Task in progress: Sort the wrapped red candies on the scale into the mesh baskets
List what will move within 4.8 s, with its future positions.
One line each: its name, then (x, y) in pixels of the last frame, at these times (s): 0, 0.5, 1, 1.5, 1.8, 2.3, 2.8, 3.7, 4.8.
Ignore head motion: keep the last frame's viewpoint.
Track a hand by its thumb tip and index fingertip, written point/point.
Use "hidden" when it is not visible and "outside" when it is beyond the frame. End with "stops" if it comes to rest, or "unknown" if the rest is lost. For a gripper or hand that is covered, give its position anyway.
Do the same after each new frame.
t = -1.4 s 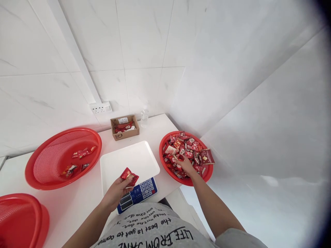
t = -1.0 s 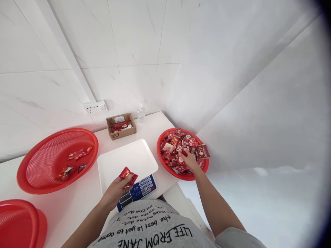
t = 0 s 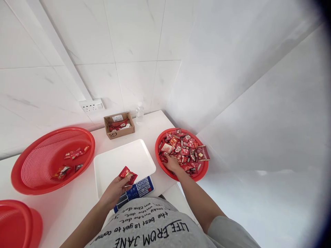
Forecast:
red candy with gold lettering: (128, 176) (126, 178) (115, 171) (113, 172) (118, 167) (114, 169) hidden hidden (118, 170)
red candy with gold lettering: hidden (179, 158) (154, 161) (132, 162) (129, 163) (134, 164) (131, 170) (127, 171) (127, 171)
left hand: (131, 174)/(133, 174) (129, 177)/(131, 177) (117, 175)/(110, 167) (116, 181)/(115, 171) (122, 182)/(122, 169) (125, 183)/(124, 168) (128, 174)/(126, 162) (134, 176)/(135, 162) (125, 185)/(123, 170)
right hand: (163, 162)/(164, 155) (175, 156)/(177, 154) (155, 156)/(157, 153) (134, 157)/(136, 155) (130, 163)/(132, 159) (136, 162)/(136, 159) (136, 168)/(135, 160) (144, 167)/(141, 163) (184, 153)/(186, 148)

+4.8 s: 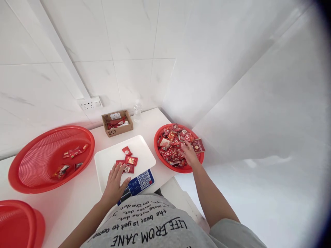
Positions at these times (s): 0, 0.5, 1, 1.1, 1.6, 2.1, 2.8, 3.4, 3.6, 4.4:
red candy with gold lettering: (120, 164) (120, 164) (120, 164) (120, 164) (107, 172) hidden hidden hidden hidden (119, 169)
red patterned candy: hidden hidden hidden (162, 152) (121, 159) (119, 155) stops
left hand: (128, 177)/(125, 164) (127, 177)/(125, 165) (129, 180)/(128, 169) (129, 182)/(129, 172) (124, 177)/(125, 166) (120, 169)/(118, 159) (120, 170)/(119, 159) (123, 165)/(121, 156) (123, 165)/(121, 158) (120, 177)/(121, 172)
right hand: (181, 146)/(183, 141) (170, 155)/(172, 153) unknown

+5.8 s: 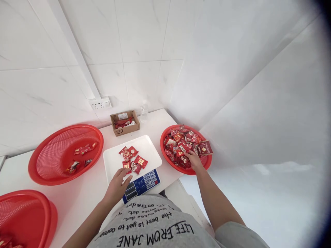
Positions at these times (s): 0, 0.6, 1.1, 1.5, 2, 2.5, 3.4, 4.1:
bunch of red wrapped candies: hidden hidden (181, 149) (139, 187) (134, 179) stops
left hand: (130, 175)/(132, 170) (131, 176)/(133, 171) (132, 179)/(133, 179) (141, 185)/(143, 188) (134, 175)/(137, 173) (133, 174)/(136, 171) stops
right hand: (183, 153)/(183, 151) (188, 151)/(187, 152) (177, 151)/(177, 154) (141, 184)/(142, 186) (174, 159)/(173, 160) (181, 164)/(183, 160) (185, 165)/(183, 161) (190, 155)/(189, 153)

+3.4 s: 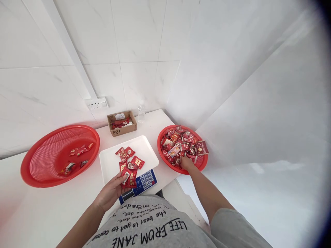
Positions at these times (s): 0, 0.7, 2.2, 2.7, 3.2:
bunch of red wrapped candies: (129, 178) (130, 178) (128, 179) (118, 183) (134, 188)
red and orange wrapped candy: hidden hidden (184, 148) (138, 160) hidden
left hand: (128, 175)/(132, 171) (128, 175)/(131, 171) (127, 177)/(130, 173) (118, 180)/(120, 178) (134, 185)/(134, 183)
right hand: (182, 165)/(180, 161) (187, 155)/(186, 153) (184, 146)/(181, 150) (140, 153)/(139, 154) (131, 181)/(128, 177)

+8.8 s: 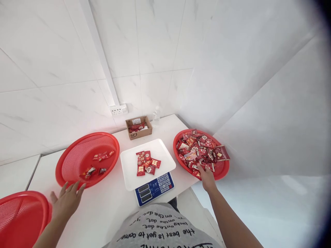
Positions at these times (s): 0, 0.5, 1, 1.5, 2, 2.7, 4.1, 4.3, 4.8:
red mesh basket: (88, 161) (63, 171) (33, 183) (89, 160) (93, 155) stops
small red candy with round logo: (147, 155) (147, 155) (147, 155) (147, 155) (147, 155) (147, 155) (145, 154) (139, 157) (115, 157)
red patterned candy: (141, 156) (141, 156) (141, 156) (141, 156) (141, 156) (141, 156) (141, 154) (138, 152) (112, 152)

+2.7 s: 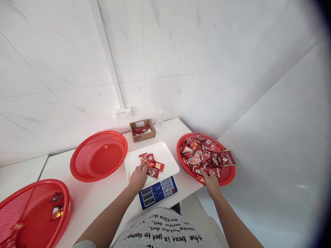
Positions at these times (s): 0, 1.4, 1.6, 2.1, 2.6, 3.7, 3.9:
red candy with white emblem: (153, 172) (153, 172) (153, 172) (153, 172) (153, 172) (112, 156) (109, 155)
small red candy with round logo: (151, 157) (148, 157) (143, 159) (119, 159) (101, 161) stops
red candy with gold lettering: (159, 166) (159, 166) (159, 166) (159, 166) (159, 166) (113, 151) (112, 150)
red patterned candy: (144, 158) (144, 157) (141, 154) (117, 154) (116, 147) stops
bunch of red wrapped candies: (201, 177) (201, 178) (201, 177) (201, 178) (201, 178) (185, 177) (182, 177)
left hand: (143, 174)/(148, 167) (147, 161)/(151, 158) (142, 155)/(143, 153) (119, 151)/(117, 150) (148, 164)/(146, 155) (121, 155)/(117, 152) (145, 167)/(146, 165)

